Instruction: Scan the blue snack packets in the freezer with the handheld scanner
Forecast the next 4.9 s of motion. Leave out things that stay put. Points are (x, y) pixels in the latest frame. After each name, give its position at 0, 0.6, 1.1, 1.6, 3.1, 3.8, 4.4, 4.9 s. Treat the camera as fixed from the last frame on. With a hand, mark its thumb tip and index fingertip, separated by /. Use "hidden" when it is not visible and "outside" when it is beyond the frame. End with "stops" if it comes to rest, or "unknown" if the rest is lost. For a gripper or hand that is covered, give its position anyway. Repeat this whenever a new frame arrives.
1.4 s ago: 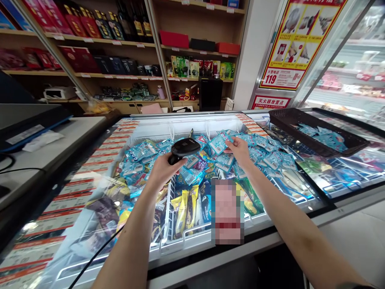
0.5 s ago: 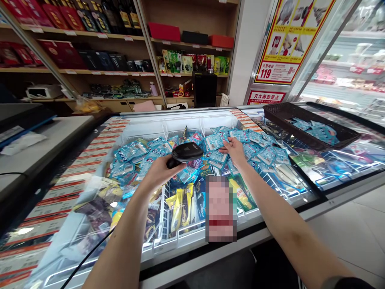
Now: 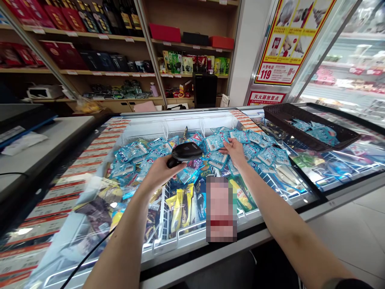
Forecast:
black handheld barcode scanner: (185, 152) (175, 146) (167, 143) (161, 144) (179, 151) (187, 153) (184, 151) (164, 143)
blue snack packet: (215, 142) (227, 136) (226, 136) (227, 136) hidden hidden hidden hidden
blue snack packet: hidden hidden hidden (212, 146) (215, 143) (214, 144) (215, 142) (230, 139)
left hand: (188, 165)/(181, 166) (180, 159)/(174, 160) (172, 157)/(167, 157) (166, 156)/(162, 158) (181, 163)/(176, 164) (189, 166)/(183, 168) (187, 164)/(181, 167) (171, 156)/(166, 158)
right hand: (223, 142)/(226, 140) (234, 137)/(238, 132) (232, 141)/(232, 135) (211, 146)/(209, 141) (219, 143)/(224, 138) (219, 143)/(226, 143) (221, 142)/(226, 140) (236, 140)/(240, 134)

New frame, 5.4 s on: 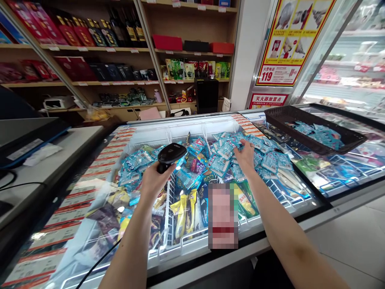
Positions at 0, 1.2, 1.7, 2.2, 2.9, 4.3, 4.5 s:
black handheld barcode scanner: (171, 154) hidden (94, 167) (123, 162) (157, 156) (185, 163) (186, 164)
bunch of blue snack packets: (137, 164) (137, 164) (132, 172) (150, 176) (184, 169) (195, 161) (195, 161)
right hand: (237, 148)/(241, 142) (172, 166)/(170, 157) (137, 163)/(142, 153) (144, 171)/(149, 161) (191, 159)/(195, 148) (232, 147)/(232, 143) (229, 148)/(229, 143)

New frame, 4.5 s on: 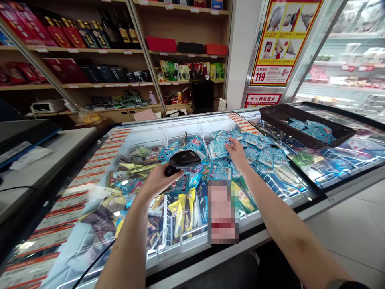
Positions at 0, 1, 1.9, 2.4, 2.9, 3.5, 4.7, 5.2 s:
black handheld barcode scanner: (183, 161) (163, 151) (161, 153) (165, 153) (177, 157) (181, 159) (171, 154) (170, 154)
blue snack packet: (219, 149) (237, 141) (231, 140) hidden hidden hidden hidden hidden
blue snack packet: hidden hidden (195, 157) (202, 158) (214, 146) (212, 147) (233, 140) (229, 143)
left hand: (185, 175)/(180, 173) (168, 164)/(163, 164) (164, 164)/(161, 167) (168, 165)/(164, 166) (178, 169)/(174, 169) (182, 172)/(177, 172) (175, 167)/(170, 167) (173, 166)/(168, 167)
right hand: (226, 144)/(225, 139) (240, 142)/(249, 133) (196, 164)/(191, 153) (201, 158)/(206, 152) (220, 142)/(222, 148) (217, 145)/(221, 148) (240, 141)/(245, 136) (237, 144)/(237, 141)

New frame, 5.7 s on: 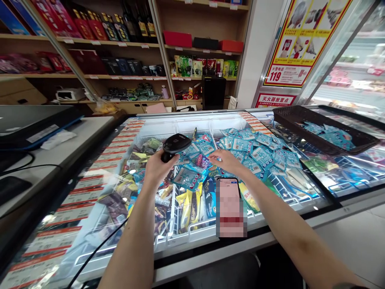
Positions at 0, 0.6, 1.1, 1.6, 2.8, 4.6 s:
black handheld barcode scanner: (176, 144) (172, 145) (177, 146) (193, 154) (190, 150) (186, 149)
blue snack packet: hidden (193, 168) (205, 159) (222, 146) (245, 137) hidden
left hand: (178, 156)/(173, 158) (174, 157)/(169, 159) (179, 159)/(173, 160) (194, 166)/(188, 167) (192, 162)/(185, 164) (189, 161)/(182, 161)
right hand: (209, 160)/(208, 160) (194, 175)/(196, 163) (212, 159)/(211, 143) (230, 142)/(231, 138) (254, 137)/(254, 132) (229, 143)/(233, 140)

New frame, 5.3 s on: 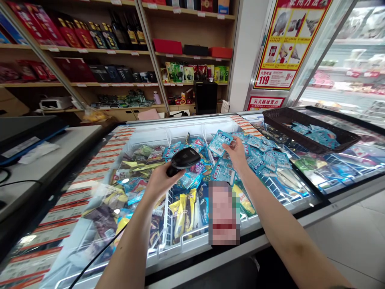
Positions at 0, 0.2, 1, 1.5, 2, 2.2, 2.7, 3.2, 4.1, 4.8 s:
black handheld barcode scanner: (184, 159) (186, 159) (188, 161) (177, 156) (172, 154) (169, 154) (168, 154) (170, 154) (184, 160) (168, 153)
blue snack packet: (221, 142) (220, 143) (219, 145) (234, 139) (240, 142) (238, 142) (238, 142) (238, 142) (238, 142) hidden
blue snack packet: hidden hidden hidden hidden hidden hidden (191, 150) (205, 150) (211, 148) (226, 139)
left hand: (185, 172)/(178, 173) (186, 172)/(180, 174) (188, 174)/(181, 175) (180, 169)/(175, 171) (175, 167)/(169, 169) (172, 166)/(166, 168) (170, 165)/(165, 166) (172, 166)/(167, 168) (186, 173)/(180, 174) (172, 165)/(167, 167)
right hand: (224, 144)/(228, 139) (222, 145)/(228, 140) (223, 145)/(228, 143) (237, 141)/(243, 134) (244, 145)/(249, 137) (230, 144)/(229, 137) (189, 154)/(190, 146) (206, 147)/(209, 149) (216, 148)/(218, 144) (229, 140)/(233, 135)

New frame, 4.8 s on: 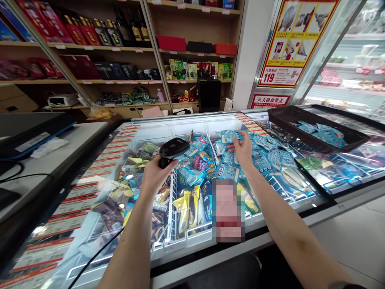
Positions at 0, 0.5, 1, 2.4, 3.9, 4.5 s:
black handheld barcode scanner: (173, 149) (164, 149) (162, 148) (166, 150) (185, 155) (166, 149)
left hand: (177, 161)/(172, 163) (170, 159)/(165, 161) (167, 160)/(163, 163) (170, 161)/(165, 163) (187, 167)/(182, 169) (172, 160)/(168, 161)

